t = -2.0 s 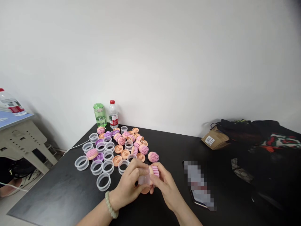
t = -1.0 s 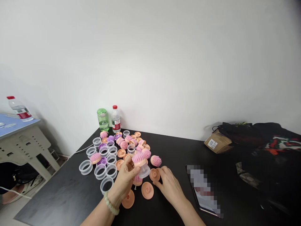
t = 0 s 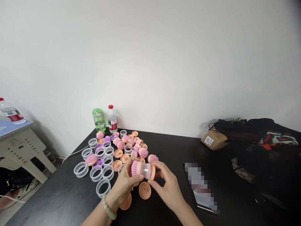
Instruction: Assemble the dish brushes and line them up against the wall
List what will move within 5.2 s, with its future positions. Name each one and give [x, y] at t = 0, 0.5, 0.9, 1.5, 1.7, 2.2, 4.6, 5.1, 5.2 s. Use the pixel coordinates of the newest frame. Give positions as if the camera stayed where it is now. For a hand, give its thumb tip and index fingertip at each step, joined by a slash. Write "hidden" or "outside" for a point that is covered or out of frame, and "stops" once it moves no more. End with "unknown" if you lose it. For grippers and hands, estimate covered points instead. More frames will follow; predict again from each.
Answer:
pink bristle brush head: [136, 169] [135, 170] [135, 171] [133, 170] [133, 170] [135, 174] [187, 132] stops
clear plastic brush body: [146, 171] [145, 172] [144, 172] [141, 173] [141, 173] [144, 175] [186, 135] stops
peach round cap: [152, 172] [151, 173] [151, 173] [149, 175] [148, 175] [151, 176] [186, 137] stops
left hand: [145, 176]/[140, 162] [144, 179]/[140, 164] [145, 178]/[141, 166] [145, 174]/[141, 170] [144, 174]/[141, 172] [150, 189]/[144, 172] [140, 175]/[143, 162] [136, 166]/[138, 157] [132, 161]/[134, 155]
right hand: [150, 178]/[150, 165] [150, 180]/[149, 162] [150, 180]/[149, 161] [150, 181]/[147, 165] [149, 181]/[147, 166] [151, 179]/[151, 177] [186, 136]/[189, 134] [154, 170]/[150, 155] [152, 170]/[147, 155]

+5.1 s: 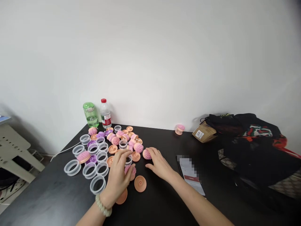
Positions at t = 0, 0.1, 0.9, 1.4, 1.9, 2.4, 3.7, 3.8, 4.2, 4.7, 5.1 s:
pink bristle brush head: [147, 154] [145, 153] [153, 158] [149, 168] [149, 170] [149, 170] [152, 170] [153, 171] [154, 168] stops
clear plastic brush body: [127, 159] [127, 159] [129, 156] [139, 169] [138, 172] [138, 169] [142, 172] [142, 171] [142, 169] stops
left hand: [132, 162]/[134, 153] [127, 158]/[129, 151] [131, 161]/[131, 152] [147, 178]/[143, 162] [148, 183]/[143, 166] [146, 176]/[142, 163] [146, 184]/[148, 170] [143, 179]/[143, 162] [142, 177]/[141, 156] [139, 173]/[138, 153] [141, 173]/[140, 154]
right hand: [149, 165]/[145, 150] [147, 164]/[143, 150] [151, 160]/[154, 151] [146, 174]/[148, 162] [145, 178]/[146, 162] [145, 177]/[146, 162] [148, 173]/[146, 169] [148, 174]/[146, 168] [149, 172]/[147, 166] [147, 173]/[148, 162] [147, 174]/[149, 162]

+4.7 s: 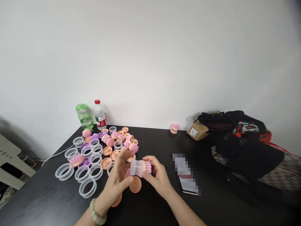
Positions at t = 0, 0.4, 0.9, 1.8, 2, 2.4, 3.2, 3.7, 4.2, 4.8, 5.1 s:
pink bristle brush head: [147, 168] [145, 168] [143, 170] [130, 161] [118, 156] [119, 164] [126, 170] [126, 171] [125, 176] [130, 175] [127, 170]
clear plastic brush body: [136, 168] [134, 168] [133, 171] [124, 171] [124, 162] [128, 164] [136, 170] [134, 172] [133, 176] [139, 172] [135, 167]
peach round cap: [135, 185] [135, 185] [135, 185] [135, 185] [135, 185] [143, 171] [143, 169] [142, 172] [141, 177] [145, 172] [142, 166]
left hand: [132, 173]/[131, 153] [133, 173]/[133, 154] [132, 170]/[134, 160] [132, 169]/[130, 153] [125, 162]/[119, 150] [132, 169]/[126, 154] [138, 181]/[132, 163] [138, 182]/[134, 167] [132, 170]/[133, 177] [143, 186]/[136, 169] [139, 178]/[133, 163]
right hand: [140, 173]/[142, 162] [140, 174]/[142, 162] [138, 177]/[141, 164] [138, 174]/[140, 160] [134, 196]/[133, 176] [145, 179]/[138, 166] [139, 177]/[140, 160] [139, 182]/[139, 160] [143, 179]/[136, 175] [149, 176]/[140, 166] [141, 173]/[138, 157]

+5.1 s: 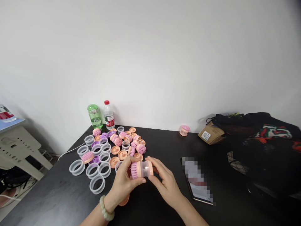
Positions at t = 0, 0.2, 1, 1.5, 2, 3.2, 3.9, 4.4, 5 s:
pink bristle brush head: [136, 170] [138, 175] [146, 164] [176, 130] [179, 127] stops
clear plastic brush body: [145, 168] [147, 172] [170, 140] [175, 133] hidden [179, 132] stops
peach round cap: [150, 168] [152, 170] [154, 165] [175, 135] [177, 131] [178, 134] stops
pink bristle brush head: [134, 175] [134, 175] [134, 175] [134, 175] [134, 175] [149, 167] [149, 172] [150, 175] [153, 172]
clear plastic brush body: [119, 167] [119, 167] [119, 167] [119, 167] [119, 167] [129, 165] [138, 173] [139, 176] [143, 170]
left hand: [148, 180]/[141, 163] [148, 180]/[144, 169] [143, 176]/[142, 158] unknown
right hand: [149, 174]/[146, 158] [149, 168]/[147, 170] [148, 168]/[146, 160] [174, 133]/[176, 132] [178, 133]/[181, 131] [147, 174]/[148, 159] [147, 178]/[149, 162] [149, 183]/[147, 166] [147, 178]/[149, 166]

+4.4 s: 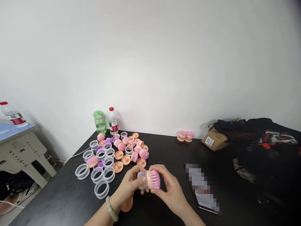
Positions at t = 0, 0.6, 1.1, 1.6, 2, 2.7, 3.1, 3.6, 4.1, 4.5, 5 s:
pink bristle brush head: [153, 180] [156, 176] [157, 176] [157, 174] [155, 174] [130, 157] [130, 159] [133, 167] [138, 173] stops
clear plastic brush body: [142, 180] [146, 175] [147, 176] [147, 175] [145, 175] [135, 165] [136, 166] [142, 168] [147, 175] stops
peach round cap: [141, 163] [141, 163] [141, 163] [141, 163] [141, 163] [141, 163] [142, 164] [154, 171] [154, 175] stops
left hand: [148, 177]/[147, 175] [146, 178]/[148, 170] [146, 179]/[149, 167] [143, 173]/[147, 169] [149, 180]/[148, 166] [136, 163]/[131, 153] [137, 165]/[128, 154] [144, 174]/[136, 161] [150, 184]/[143, 168] [150, 182]/[143, 168] [148, 176]/[143, 174]
right hand: [152, 187]/[150, 171] [151, 182]/[153, 170] [152, 180]/[154, 167] [152, 179]/[156, 165] [152, 178]/[156, 164] [151, 177]/[149, 166] [143, 181]/[139, 169] [155, 177]/[153, 179] [150, 181]/[152, 167] [150, 184]/[150, 167] [151, 186]/[150, 164]

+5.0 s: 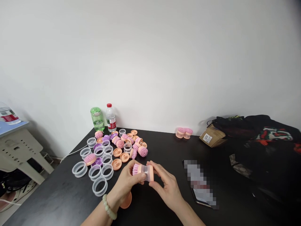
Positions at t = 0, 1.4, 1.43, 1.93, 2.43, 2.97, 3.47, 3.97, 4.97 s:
pink bristle brush head: [137, 171] [139, 173] [139, 172] [147, 174] [162, 159] [165, 150] [169, 138] [172, 129] [173, 130]
clear plastic brush body: [146, 173] [147, 174] [147, 173] [155, 168] [160, 164] [163, 155] hidden hidden [172, 134]
peach round cap: [151, 173] [153, 174] [153, 174] [157, 169] [159, 166] [162, 157] [167, 144] [170, 133] [172, 136]
pink bristle brush head: [142, 151] [142, 151] [142, 151] [142, 151] [142, 151] [142, 151] [142, 151] [142, 151] [150, 165]
left hand: [147, 174]/[142, 171] [150, 183]/[144, 167] [149, 181]/[143, 167] [140, 180]/[147, 165] [142, 177]/[146, 163] [144, 180]/[149, 169] [140, 181]/[149, 170] [138, 185]/[149, 170] [111, 172]/[115, 162]
right hand: [151, 183]/[149, 161] [150, 180]/[149, 167] [150, 179]/[149, 166] [150, 182]/[143, 166] [160, 166]/[162, 153] [161, 154]/[164, 152] unknown

